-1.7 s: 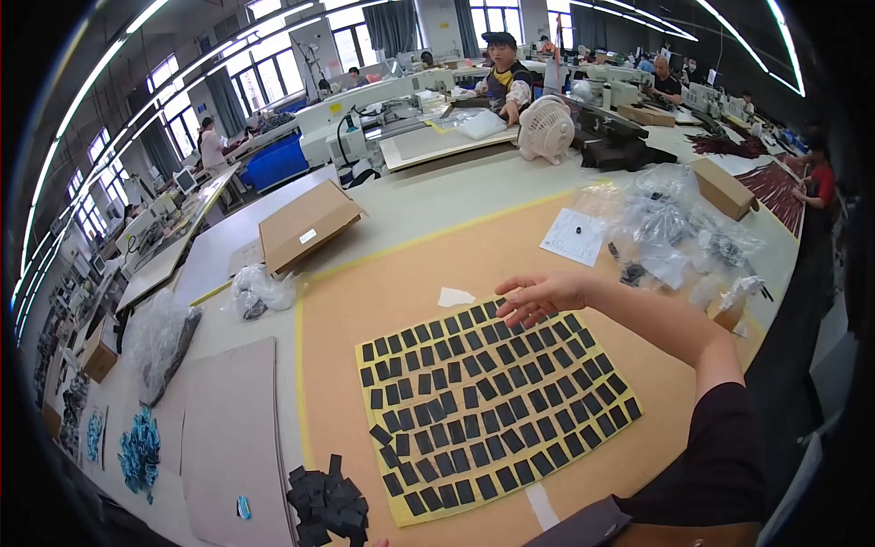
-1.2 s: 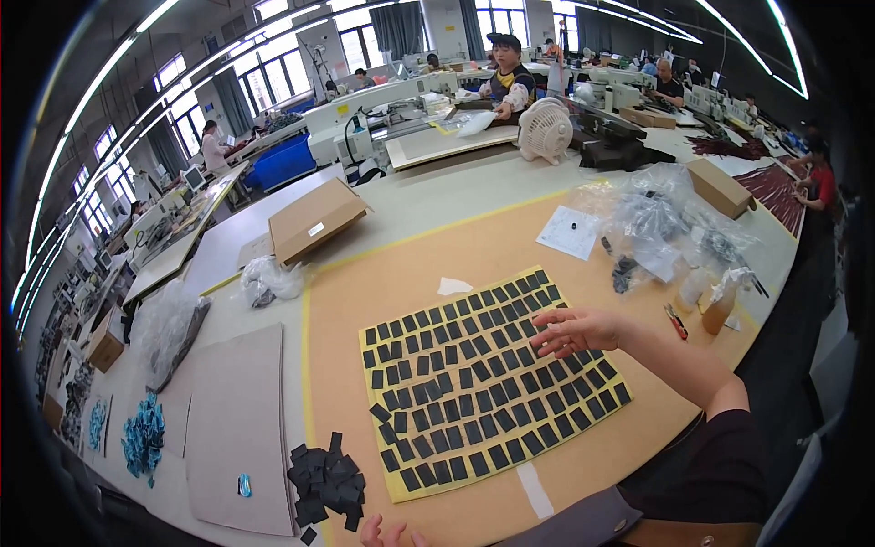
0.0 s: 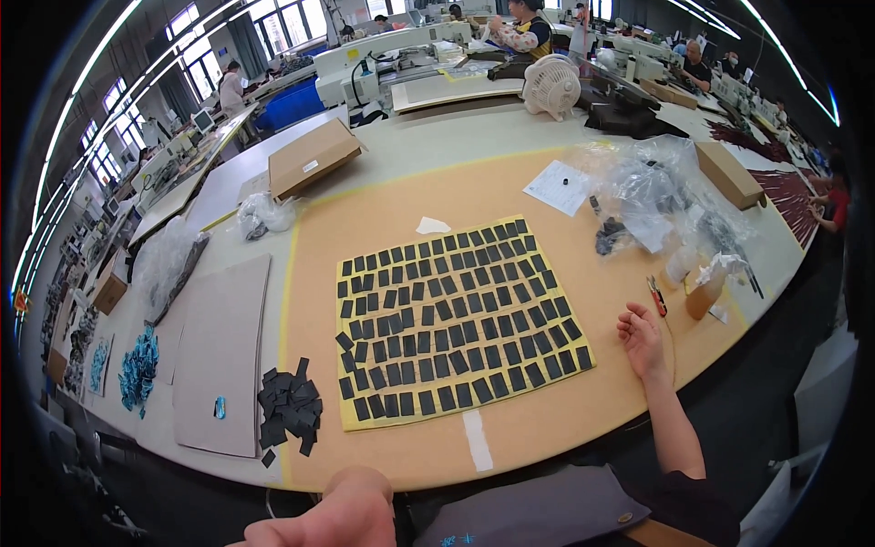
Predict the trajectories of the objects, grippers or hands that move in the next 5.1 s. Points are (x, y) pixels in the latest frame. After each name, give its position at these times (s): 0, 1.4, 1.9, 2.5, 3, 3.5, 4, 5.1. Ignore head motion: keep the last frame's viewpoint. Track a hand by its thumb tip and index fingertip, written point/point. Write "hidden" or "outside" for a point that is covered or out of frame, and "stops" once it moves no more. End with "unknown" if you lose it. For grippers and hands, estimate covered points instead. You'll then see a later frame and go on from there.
pile of black rectangular pieces: (290, 408) (290, 408) (290, 408) (271, 416) (282, 405) (287, 394) stops
left hand: outside (348, 493)/(324, 466) (316, 376)/(315, 366) (299, 393)/(292, 381) (309, 441)/(276, 445) (293, 400)/(264, 388) (288, 373)/(264, 362) (438, 441)/(455, 417)
right hand: (637, 315)/(631, 305) (629, 315)/(623, 304) (616, 309)/(609, 303) (626, 312)/(618, 304) (633, 310)/(625, 301) (635, 312)/(626, 302) (633, 311)/(627, 302) (518, 212)/(524, 228)

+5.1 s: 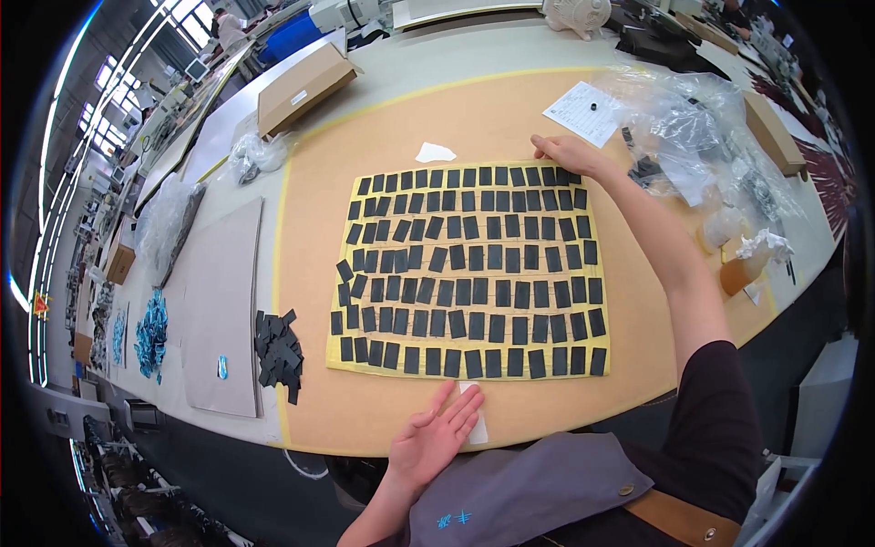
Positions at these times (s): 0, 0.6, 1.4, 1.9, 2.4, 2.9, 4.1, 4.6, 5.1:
metal stool with black mesh bag: (385, 478) (385, 478) (385, 478) (394, 466) (387, 463) (366, 461) (370, 473) (380, 488) (381, 493)
left hand: (431, 412)/(454, 381) (341, 303)/(356, 298) (251, 443)/(255, 420) (390, 511)/(397, 500) (372, 505)/(377, 495) (354, 500)/(359, 491) (358, 513)/(366, 504) (368, 527)/(375, 519) (369, 530)/(379, 526)
right hand: (537, 139)/(545, 158) (613, 248)/(611, 274) (600, 315)/(594, 303) (611, 295)/(603, 281) (617, 299)/(610, 282) (618, 302)/(616, 283) (528, 361)/(518, 351) (410, 440)/(396, 438) (411, 443)/(396, 444)

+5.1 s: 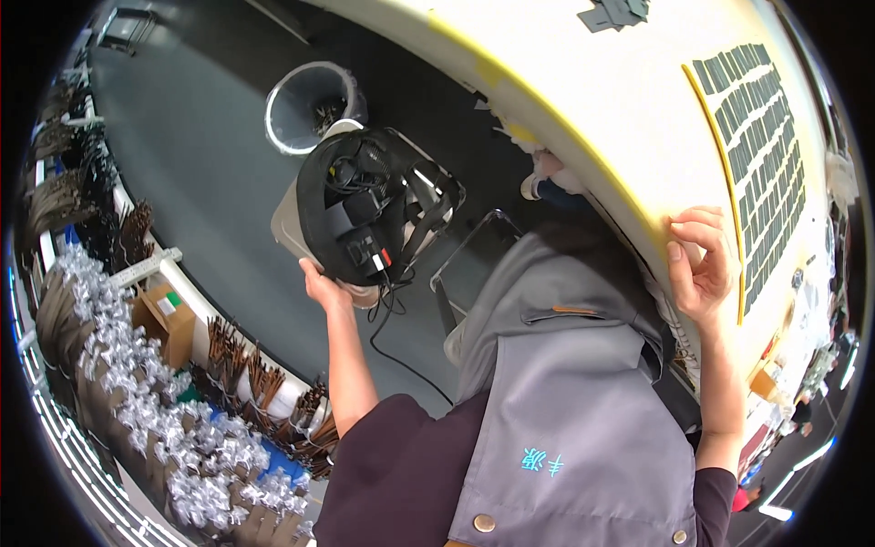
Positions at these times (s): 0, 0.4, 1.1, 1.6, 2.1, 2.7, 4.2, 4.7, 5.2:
left hand: (301, 260)/(317, 260) (294, 268)/(310, 271) (473, 273)/(473, 267) (458, 265)/(453, 271) (474, 308)/(470, 316) (485, 260)/(483, 260) (487, 225)/(477, 233) (478, 223)/(475, 227) (534, 163)/(532, 162)
right hand: (678, 242)/(679, 227) (682, 236)/(687, 226) (701, 289)/(708, 286) (690, 286)/(691, 278) (688, 307)/(694, 297) (598, 174)/(590, 154) (526, 175)/(517, 172) (511, 204)/(505, 203) (537, 166)/(535, 165)

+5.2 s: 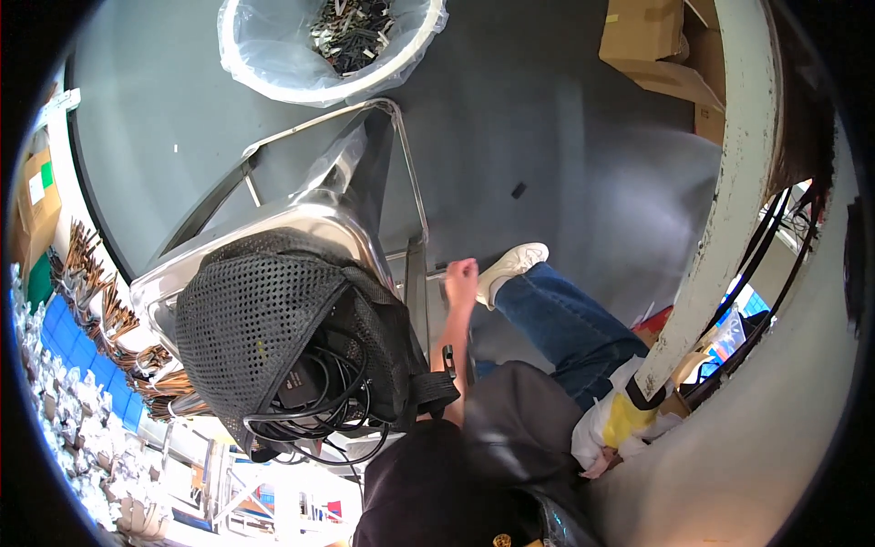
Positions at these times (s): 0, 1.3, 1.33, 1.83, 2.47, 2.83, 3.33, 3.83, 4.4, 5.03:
small black rectangular piece: (518, 190) hidden hidden hidden (454, 202) (469, 236) (581, 365) outside (698, 521) outside
left hand: (473, 264)/(470, 259) (462, 203)/(462, 201) (464, 203)/(464, 200) (467, 203)/(466, 201) (456, 213)/(454, 213) (485, 227)/(479, 229) (566, 351)/(549, 367) outside (688, 542)/outside (673, 523)/(676, 533)
right hand: (472, 264)/(470, 262) (465, 219)/(462, 209) (467, 218)/(464, 208) (471, 216)/(474, 203) (445, 220)/(453, 207) (458, 227)/(467, 221) (624, 529)/(625, 542) (728, 522)/(718, 520) (699, 511)/(697, 498) (684, 536)/(681, 529)

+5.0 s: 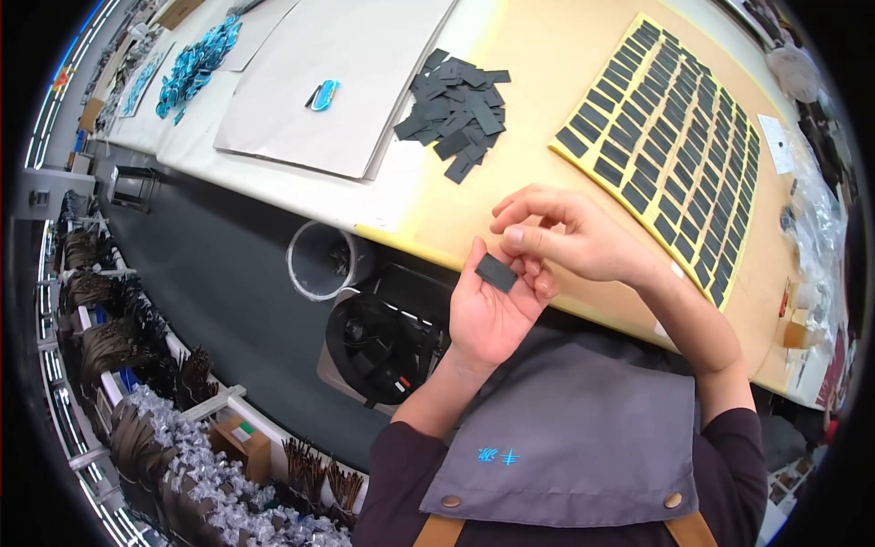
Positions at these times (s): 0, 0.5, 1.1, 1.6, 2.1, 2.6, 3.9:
small black rectangular piece: (496, 272) (596, 268) (729, 244) (666, 196) (623, 151) (581, 148) hidden
left hand: (481, 241)/(522, 239) (510, 238)/(549, 241) (508, 228)/(514, 221) (512, 228)/(515, 221) (548, 170)/(559, 147) (543, 160)/(555, 147) (414, 164)/(411, 152)
right hand: (516, 232)/(507, 233) (605, 269)/(603, 259) (734, 245)/(740, 239) (673, 198)/(679, 193) (628, 147)/(631, 145) (586, 146)/(587, 140) (522, 285)/(520, 267)

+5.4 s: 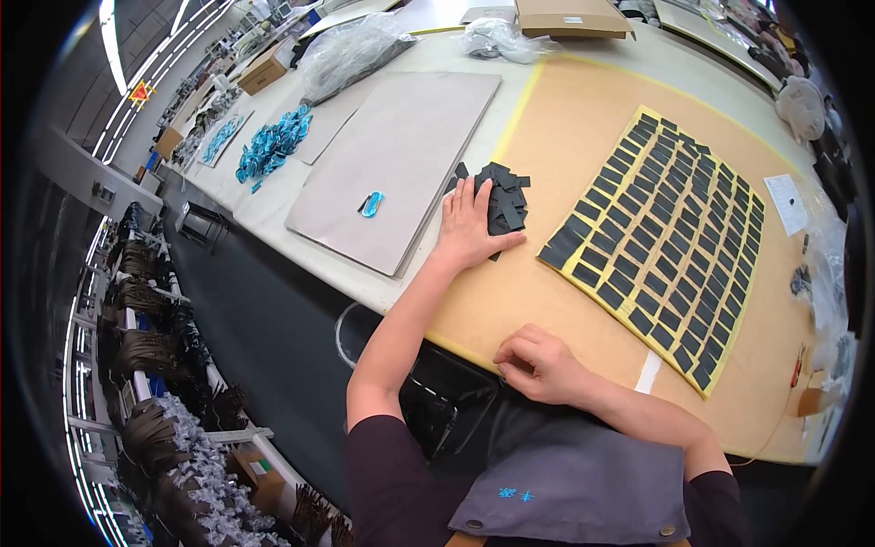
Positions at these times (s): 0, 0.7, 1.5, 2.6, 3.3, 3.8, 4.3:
pile of black rectangular pieces: (498, 200) (555, 132) (547, 135) stops
round waste bin with clear liner: (355, 335) (355, 335) (355, 335) (371, 337) (455, 318) (437, 335) hidden
left hand: (522, 240)/(483, 179) (570, 153)/(533, 115) (427, 238)/(421, 218) (409, 323)/(404, 332) (491, 340)/(487, 335) (382, 312)/(379, 310) (301, 231)/(291, 229)
right hand: (507, 365)/(505, 361) (505, 367)/(503, 361) (513, 361)/(509, 357) (527, 377)/(525, 367) (523, 365)/(519, 358) (506, 373)/(505, 366) (515, 368)/(513, 362)

